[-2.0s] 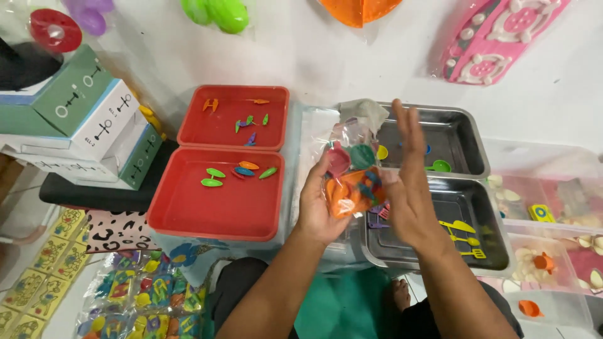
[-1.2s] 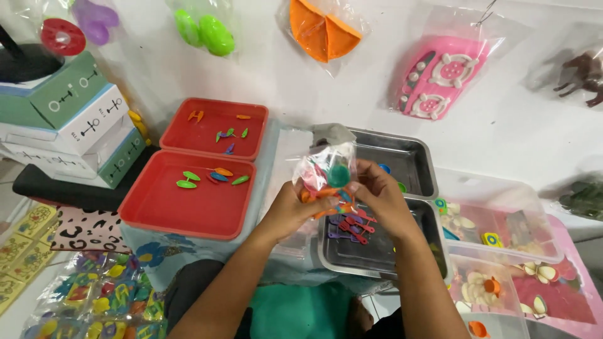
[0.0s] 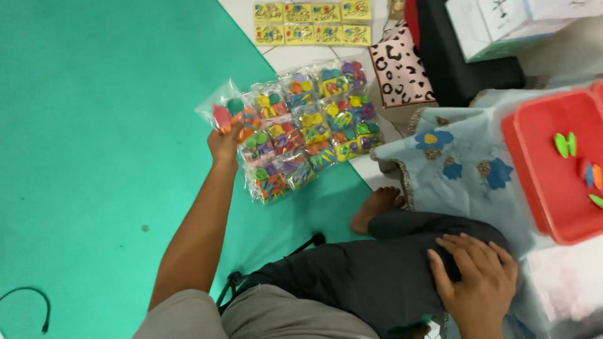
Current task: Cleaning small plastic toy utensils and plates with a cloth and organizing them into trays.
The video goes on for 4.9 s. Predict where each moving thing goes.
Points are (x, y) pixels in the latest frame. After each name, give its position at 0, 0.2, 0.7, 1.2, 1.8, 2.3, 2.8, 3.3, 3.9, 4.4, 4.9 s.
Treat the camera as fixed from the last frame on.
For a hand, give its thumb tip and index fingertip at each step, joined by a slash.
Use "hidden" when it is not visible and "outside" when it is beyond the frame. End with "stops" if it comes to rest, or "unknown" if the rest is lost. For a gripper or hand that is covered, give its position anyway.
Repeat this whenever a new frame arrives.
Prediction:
clear bag of colorful toy kitchenware: (232, 113) (243, 145) (257, 154) (239, 221) stops
left hand: (239, 122)/(233, 127) (248, 151)/(233, 153) (263, 160)/(239, 154) (272, 181)/(259, 174) (438, 215)/(441, 192) (493, 238)/(498, 213) (576, 249)/(588, 219) outside outside outside outside
right hand: (435, 249)/(441, 243) (422, 241)/(426, 234) (410, 242)/(409, 240) (451, 245)/(466, 219) outside outside outside outside outside outside outside

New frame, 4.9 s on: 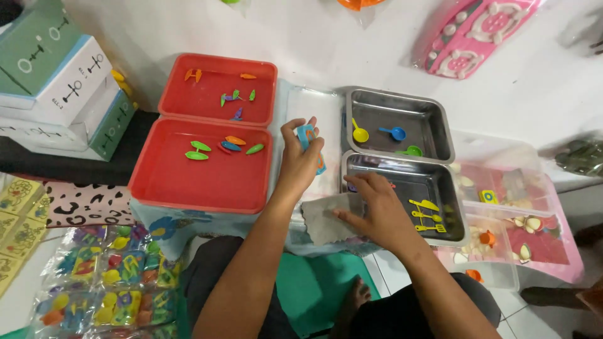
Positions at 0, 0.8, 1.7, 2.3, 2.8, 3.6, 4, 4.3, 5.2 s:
small blue toy stove: (311, 148) (364, 169) (360, 139) (371, 140) (378, 147) (378, 153) (343, 134) (322, 145) (369, 154)
gray and purple cleaning cloth: (332, 218) (379, 170) (352, 172) (355, 179) (367, 155) (365, 156) (342, 179) (333, 189) (368, 150)
left hand: (319, 142)/(302, 120) (368, 176)/(369, 163) (323, 131)/(356, 125) (336, 137)/(367, 132) (348, 138)/(364, 128) (353, 122)/(370, 152) (311, 117)/(330, 114) (289, 126)/(313, 122) (350, 138)/(369, 148)
right hand: (336, 216)/(343, 180) (416, 161)/(367, 157) (357, 170)/(351, 159) (352, 178)/(349, 167) (370, 161)/(364, 148) (373, 163)/(362, 152) (353, 177)/(340, 168) (337, 202)/(326, 180) (374, 162)/(363, 151)

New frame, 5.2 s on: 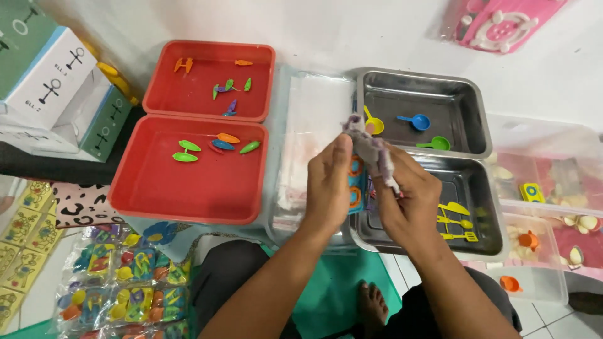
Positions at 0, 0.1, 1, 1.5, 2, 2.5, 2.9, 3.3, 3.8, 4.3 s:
small blue toy stove: (356, 182) (349, 178) (330, 150) (302, 145) (315, 151) (325, 159) (347, 160) (351, 161) (344, 155) (338, 153)
gray and purple cleaning cloth: (371, 153) (368, 155) (326, 179) (323, 201) (329, 213) (347, 199) (371, 178) (368, 174) (366, 170) (340, 193)
left hand: (346, 139)/(374, 148) (342, 129)/(364, 147) (279, 128)/(337, 101) (252, 122)/(291, 104) (263, 133)/(313, 113) (283, 187)/(354, 121) (341, 172)/(374, 120) (349, 162)/(384, 137) (326, 144)/(361, 111) (294, 134)/(361, 117)
right hand: (380, 167)/(365, 153) (380, 175)/(362, 152) (336, 193)/(319, 176) (335, 214)/(316, 192) (334, 228)/(320, 198) (345, 219)/(341, 196) (371, 189)/(362, 177) (365, 178)/(360, 170) (369, 170)/(360, 170) (350, 219)/(334, 189)

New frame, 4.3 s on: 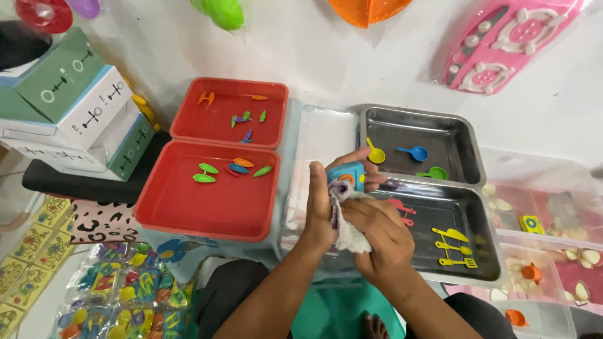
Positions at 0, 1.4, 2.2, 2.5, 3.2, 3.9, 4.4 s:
small blue toy stove: (346, 182) (349, 179) (328, 179) (326, 179) (342, 183) (352, 186) (352, 189)
gray and purple cleaning cloth: (347, 217) (362, 207) (349, 220) (349, 224) (365, 214) (380, 194) (375, 194)
left hand: (309, 163)/(366, 152) (331, 165)/(356, 144) (288, 153)/(338, 145) (280, 170)/(337, 147) (311, 188)/(358, 155) (359, 185)/(377, 160) (341, 160)/(374, 147)
right hand: (356, 241)/(342, 212) (368, 213)/(350, 197) (354, 223)/(342, 214) (359, 229)/(335, 217) (361, 218)/(357, 228) (379, 196)/(369, 194) (381, 200)/(368, 184)

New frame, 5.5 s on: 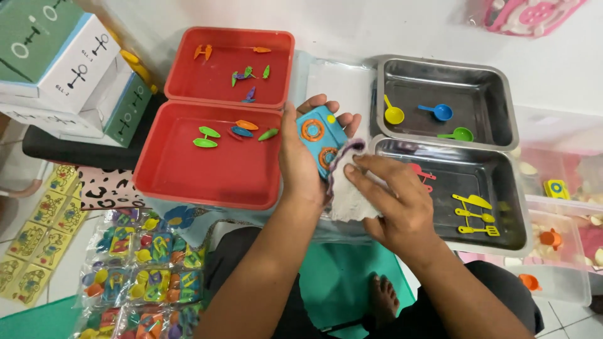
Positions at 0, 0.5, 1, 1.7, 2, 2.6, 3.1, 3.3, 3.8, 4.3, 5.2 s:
small blue toy stove: (322, 139) (349, 152) (377, 165) (364, 135) (381, 132) (389, 145) (387, 143) (386, 144) (386, 152) (404, 142) (388, 156)
gray and purple cleaning cloth: (351, 184) (378, 157) (395, 152) (447, 147) (393, 168) (406, 165) (395, 179) (385, 193) (416, 180) (411, 178) (417, 159)
left hand: (285, 104)/(319, 100) (371, 144)/(389, 123) (379, 127)/(365, 103) (355, 119)/(365, 91) (371, 122)/(392, 97) (374, 127)/(407, 106) (367, 129)/(398, 105) (358, 123)/(403, 109) (363, 122)/(404, 108) (399, 150)/(414, 119) (373, 129)/(401, 110)
right hand: (364, 186)/(346, 172) (390, 173)/(375, 145) (372, 167)/(388, 173) (447, 136)/(459, 124) (394, 164)/(386, 146) (406, 157)/(399, 143) (392, 170)/(383, 158) (383, 203)/(373, 171) (410, 185)/(410, 151) (401, 166)/(396, 160) (401, 159)/(397, 140)

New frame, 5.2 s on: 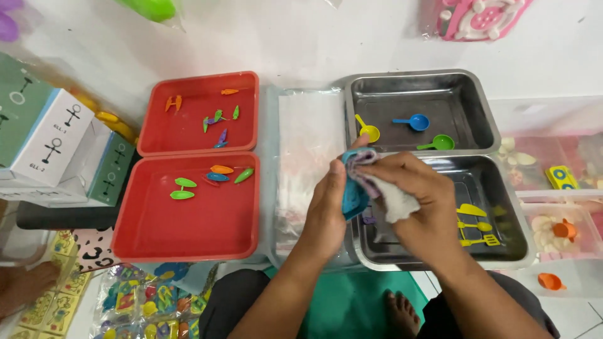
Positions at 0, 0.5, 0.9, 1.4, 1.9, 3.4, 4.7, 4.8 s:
small blue toy stove: (353, 186) (348, 176) (353, 180) (334, 169) (300, 168) (332, 182) (339, 196) (347, 193)
gray and purple cleaning cloth: (382, 186) (372, 194) (370, 202) (344, 208) (316, 226) (363, 199) (375, 195) (390, 199)
left hand: (330, 164)/(361, 137) (323, 159)/(359, 129) (335, 162)/(366, 139) (306, 156)/(339, 130) (270, 154)/(307, 131) (302, 165)/(338, 139) (320, 182)/(359, 166) (332, 185)/(367, 172)
right hand: (367, 187)/(358, 170) (364, 188)/(353, 168) (358, 183)/(356, 175) (331, 225)/(335, 187) (329, 252)/(302, 207) (357, 194)/(351, 188) (357, 193)/(355, 183) (375, 189)/(378, 179)

